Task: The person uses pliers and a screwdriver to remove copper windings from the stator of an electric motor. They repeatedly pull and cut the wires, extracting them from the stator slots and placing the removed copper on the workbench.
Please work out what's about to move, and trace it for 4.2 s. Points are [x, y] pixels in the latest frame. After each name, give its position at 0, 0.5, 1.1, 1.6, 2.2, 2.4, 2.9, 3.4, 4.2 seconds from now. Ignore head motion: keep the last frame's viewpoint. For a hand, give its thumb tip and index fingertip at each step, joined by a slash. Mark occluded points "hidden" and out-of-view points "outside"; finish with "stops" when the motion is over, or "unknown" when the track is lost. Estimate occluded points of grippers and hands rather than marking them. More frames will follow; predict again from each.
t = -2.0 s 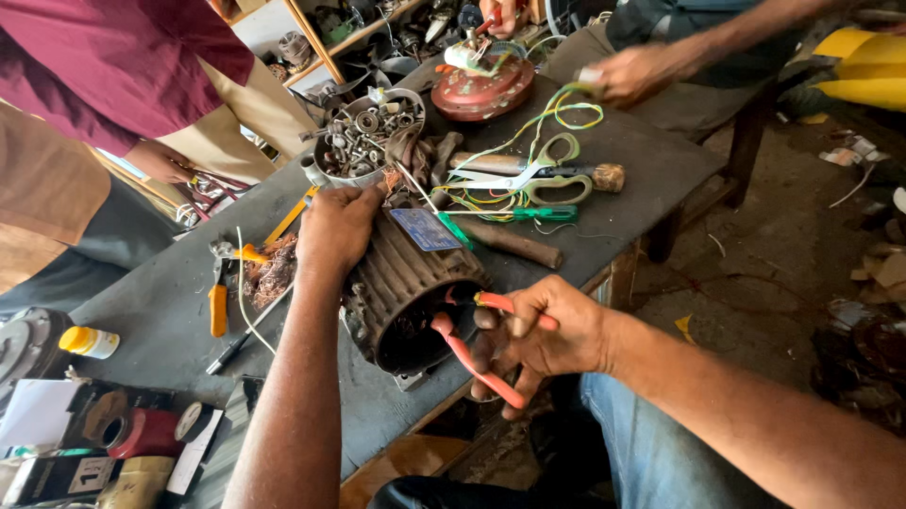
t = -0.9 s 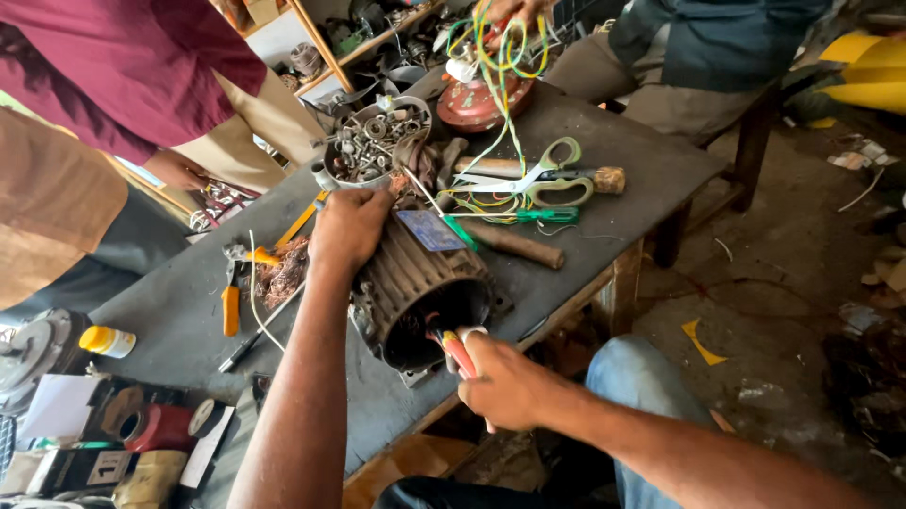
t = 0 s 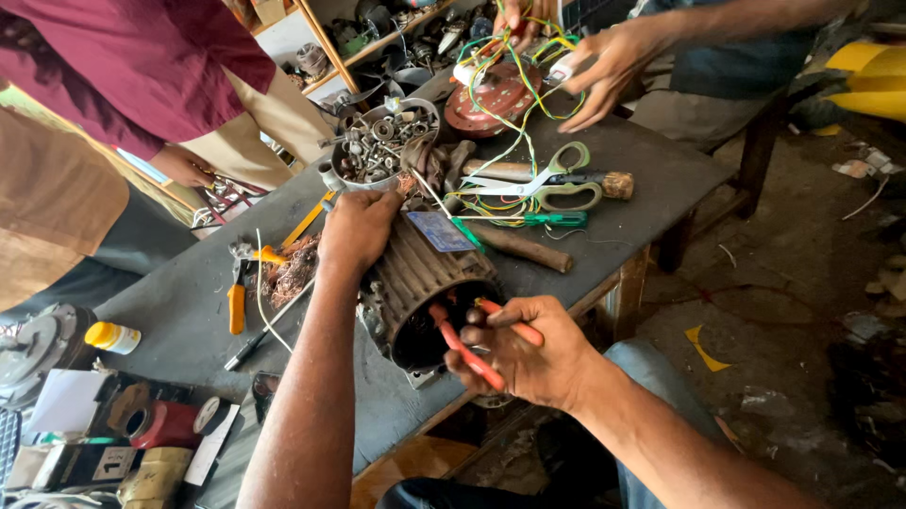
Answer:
red-handled long-nose pliers: [470, 328] [460, 341] [454, 352] [466, 336] [470, 333] [473, 334] [462, 348] [481, 354] [507, 357]
left hand: [398, 193]/[390, 203] [397, 189]/[389, 197] [402, 190]/[393, 203] [419, 196]/[414, 220] [426, 195]/[416, 218] [429, 194]/[413, 223] [420, 205]/[414, 201] [426, 193]/[419, 217] [420, 191]/[407, 211]
right hand: [493, 316]/[475, 321] [465, 377]/[453, 355] [474, 372]/[467, 355] [504, 336]/[481, 339] [516, 339]/[490, 336] [511, 341]/[492, 335] [471, 395]/[462, 372] [515, 391]/[469, 335] [527, 403]/[493, 365]

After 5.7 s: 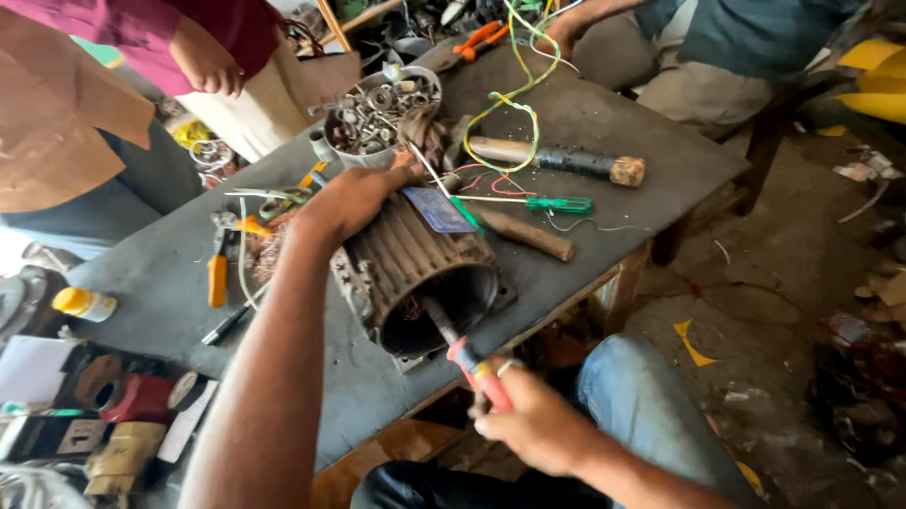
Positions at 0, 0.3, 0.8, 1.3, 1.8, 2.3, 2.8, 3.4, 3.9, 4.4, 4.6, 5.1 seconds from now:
red-handled long-nose pliers: [473, 368] [476, 371] [482, 367] [475, 359] [486, 343] [486, 338] [455, 338] [519, 365] [497, 353] [479, 316] [485, 312] [556, 353]
left hand: [412, 172]/[404, 165] [415, 180]/[416, 178] [419, 174]/[412, 182] [424, 164]/[405, 161] [413, 178]/[418, 172] [427, 169]/[409, 185] [424, 171]/[411, 181] [434, 191]/[433, 219] [446, 187]/[437, 212] [443, 181]/[440, 206] [441, 178]/[441, 204] [439, 181]/[439, 196]
right hand: [480, 423]/[465, 387] [485, 404]/[474, 377] [510, 383]/[506, 385] [480, 406]/[461, 369] [550, 358]/[520, 364] [549, 345]/[511, 348] [464, 375]/[464, 356] [557, 430]/[512, 370] [529, 421]/[503, 365] [541, 371]/[520, 341] [543, 358]/[525, 335] [621, 402]/[585, 363]

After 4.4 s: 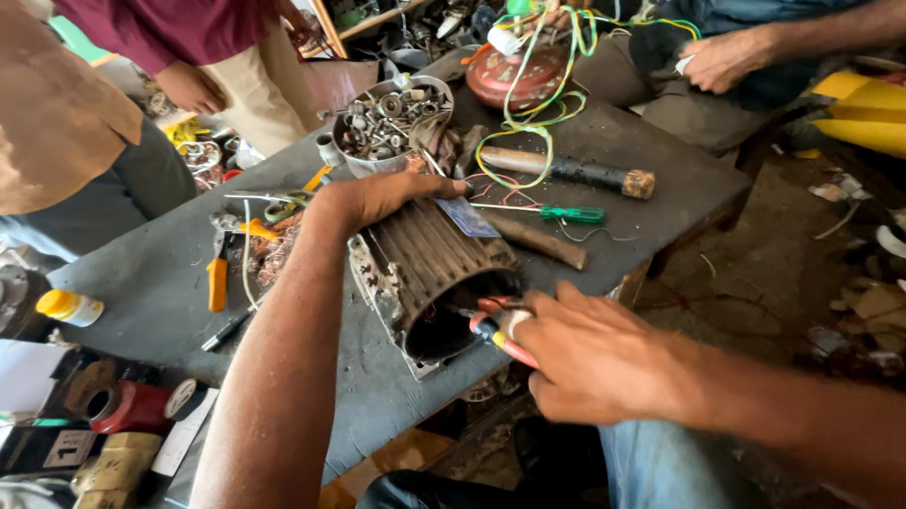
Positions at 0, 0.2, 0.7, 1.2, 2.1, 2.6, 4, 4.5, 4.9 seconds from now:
red-handled long-nose pliers: [495, 325] [501, 321] [569, 363] [563, 192] stops
long green-handled screwdriver: [538, 211] [538, 211] [538, 211] [538, 211] [680, 252] [621, 289] [585, 386] stops
left hand: [461, 189]/[453, 214] [458, 186]/[454, 213] [457, 189]/[452, 205] [452, 192]/[437, 185] [433, 177]/[427, 187] [411, 190]/[435, 181] [443, 174]/[434, 205] [444, 170]/[439, 204] [442, 174]/[430, 201]
right hand: [558, 381]/[536, 350] [559, 368]/[540, 345] [634, 412]/[598, 373] [612, 232]/[594, 204] [730, 309]/[711, 297] [639, 338]/[641, 316] [664, 442]/[640, 400] [658, 435]/[635, 399] [652, 437]/[630, 402]

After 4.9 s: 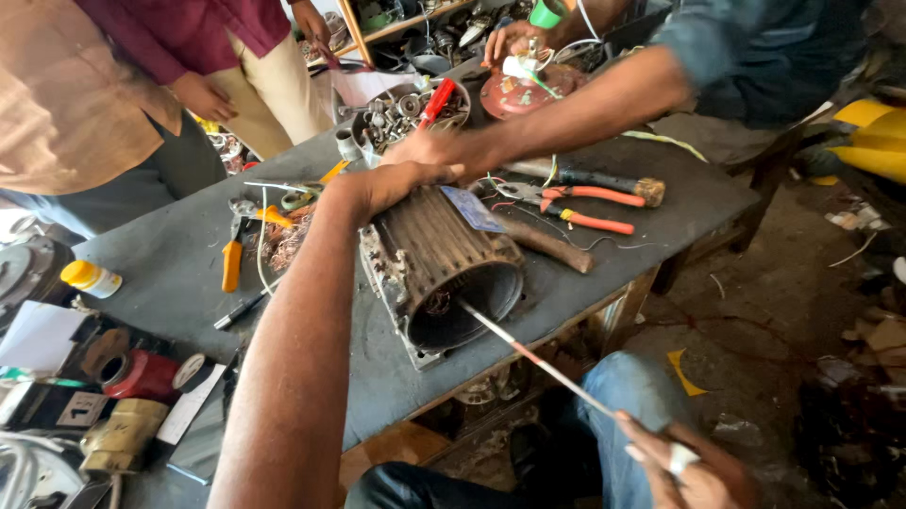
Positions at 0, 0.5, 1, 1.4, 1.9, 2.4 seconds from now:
long green-handled screwdriver: [573, 387] [555, 376] [528, 367] [568, 326] [563, 339] [572, 338]
left hand: [455, 172]/[441, 199] [465, 172]/[459, 186] [462, 175]/[442, 171] [461, 176]/[454, 190] [464, 175]/[463, 191] [467, 175]/[463, 189]
right hand: [641, 446]/[622, 409] [617, 443]/[608, 407] [563, 429]/[551, 392] [600, 353]/[587, 318] [617, 388]/[607, 356] [635, 386]/[623, 360]

